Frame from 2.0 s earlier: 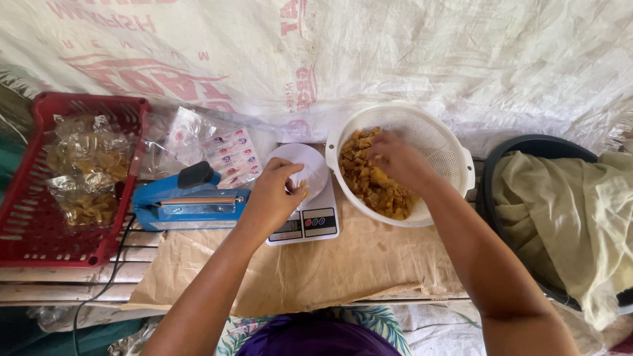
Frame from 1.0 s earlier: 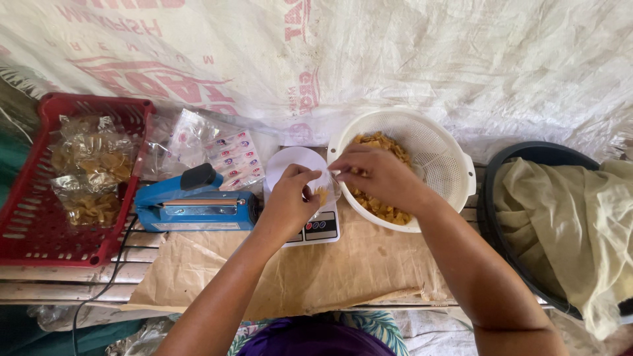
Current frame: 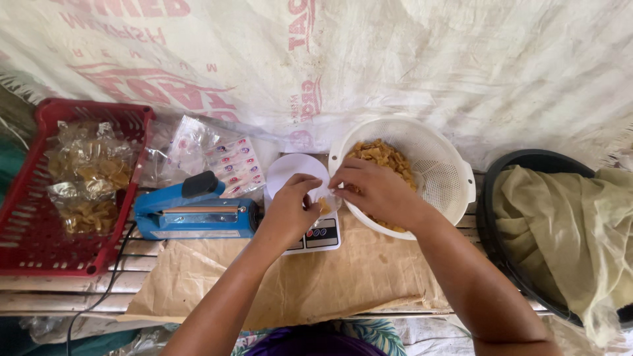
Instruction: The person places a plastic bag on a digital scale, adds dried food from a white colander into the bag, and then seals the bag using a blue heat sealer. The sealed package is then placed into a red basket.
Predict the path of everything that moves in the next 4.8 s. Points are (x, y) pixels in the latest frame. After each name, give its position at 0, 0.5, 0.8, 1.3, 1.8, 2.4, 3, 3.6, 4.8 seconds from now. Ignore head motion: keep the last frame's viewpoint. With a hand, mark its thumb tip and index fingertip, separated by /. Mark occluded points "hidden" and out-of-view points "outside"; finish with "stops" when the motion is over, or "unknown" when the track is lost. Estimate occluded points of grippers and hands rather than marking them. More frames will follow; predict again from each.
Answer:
small clear plastic bag: (323, 202) (309, 199) (313, 202) (317, 203) (319, 204) (323, 198) (322, 202) (321, 203) (316, 200)
left hand: (317, 205)/(321, 182) (306, 206)/(306, 183) (307, 207)/(310, 184) (310, 208)/(313, 185) (314, 208)/(317, 185) (320, 205)/(319, 181) (318, 206)/(318, 183) (317, 208)/(319, 185) (312, 204)/(314, 181)
right hand: (336, 194)/(334, 187) (384, 224)/(370, 214) (386, 190)/(383, 187) (393, 177)/(390, 170) (377, 179)/(369, 168) (337, 193)/(331, 177) (385, 175)/(391, 167) (394, 183)/(402, 186) (367, 187)/(361, 177)

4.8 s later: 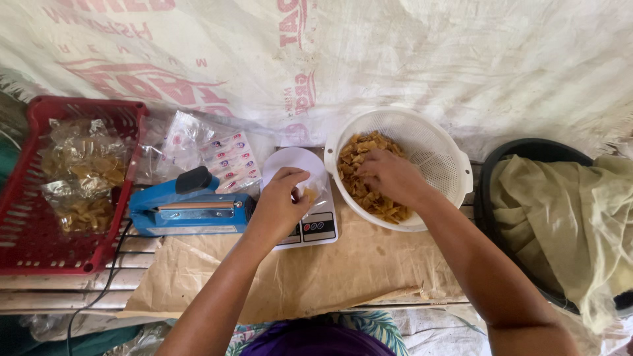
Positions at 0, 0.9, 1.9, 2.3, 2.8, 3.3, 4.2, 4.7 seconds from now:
golden dried chip: hidden hidden hidden hidden (349, 166) (321, 186) hidden hidden
right hand: (363, 180)/(356, 170) (369, 182)/(360, 168) (393, 150)/(387, 144) (381, 159)/(380, 154) (358, 164)/(352, 155) (330, 182)/(326, 176) (363, 187)/(354, 173) (388, 162)/(378, 154)

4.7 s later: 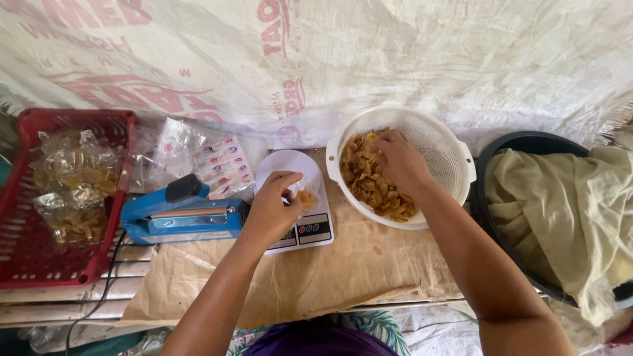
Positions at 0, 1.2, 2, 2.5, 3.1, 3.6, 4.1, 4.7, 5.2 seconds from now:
white plastic colander: (401, 167) (401, 167) (382, 177) stops
left hand: (298, 203)/(301, 178) (302, 208)/(305, 181) (299, 200)/(302, 175) (314, 204)/(314, 180) (306, 208)/(308, 182) (307, 207)/(309, 181) (300, 207)/(300, 180) (301, 210)/(304, 182) (293, 207)/(293, 180)
right hand: (381, 164)/(370, 156) (382, 192)/(385, 193) (401, 200)/(399, 189) (372, 168)/(377, 153) (373, 222)/(392, 186) (361, 189)/(370, 174) (375, 170)/(372, 170) (378, 186)/(377, 185) (338, 169)/(332, 164)

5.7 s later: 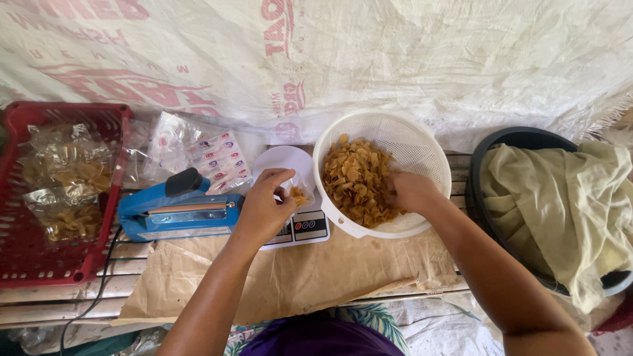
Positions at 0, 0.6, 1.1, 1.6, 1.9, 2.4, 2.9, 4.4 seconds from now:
right hand: (392, 201)/(396, 193) (392, 185)/(385, 179) (400, 188)/(398, 184) (398, 183)/(398, 180) (349, 177)/(349, 173) (352, 158)/(348, 151) (372, 174)/(369, 171) (361, 185)/(362, 178)

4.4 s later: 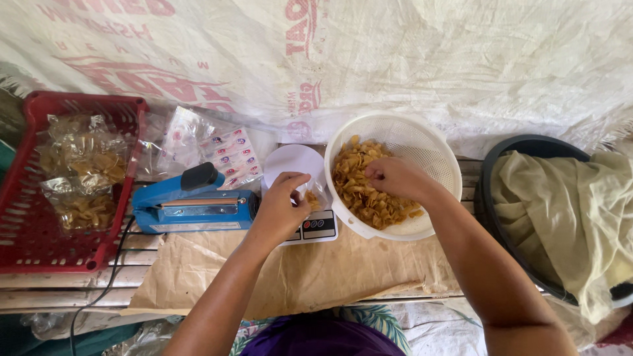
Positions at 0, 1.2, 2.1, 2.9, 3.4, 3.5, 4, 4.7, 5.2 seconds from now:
golden dried chip: hidden hidden hidden hidden hidden hidden hidden (376, 179) (323, 187)
right hand: (369, 184)/(370, 177) (337, 185)/(338, 179) (344, 201)/(332, 163) (401, 158)/(388, 149) (400, 159)/(386, 153) (397, 163)/(383, 157) (377, 172)/(375, 169) (383, 177)/(378, 173) (326, 181)/(315, 178)

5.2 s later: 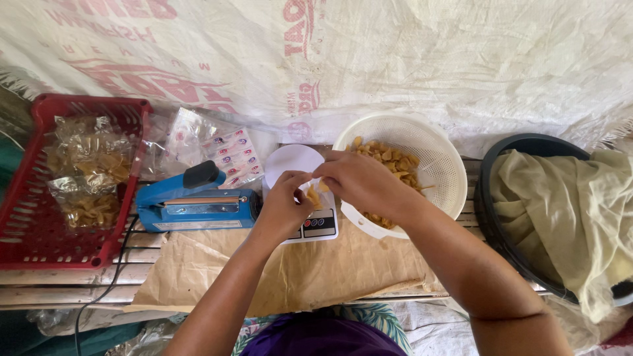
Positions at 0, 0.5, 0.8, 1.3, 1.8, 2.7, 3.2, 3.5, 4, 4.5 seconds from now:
right hand: (326, 180)/(316, 177) (366, 135)/(361, 130) (359, 143)/(366, 139) (354, 146)/(355, 148) (353, 131)/(358, 128) (357, 182)/(368, 155) (368, 210)/(361, 169) (375, 202)/(364, 172) (389, 160)/(383, 148) (375, 188)/(379, 186)

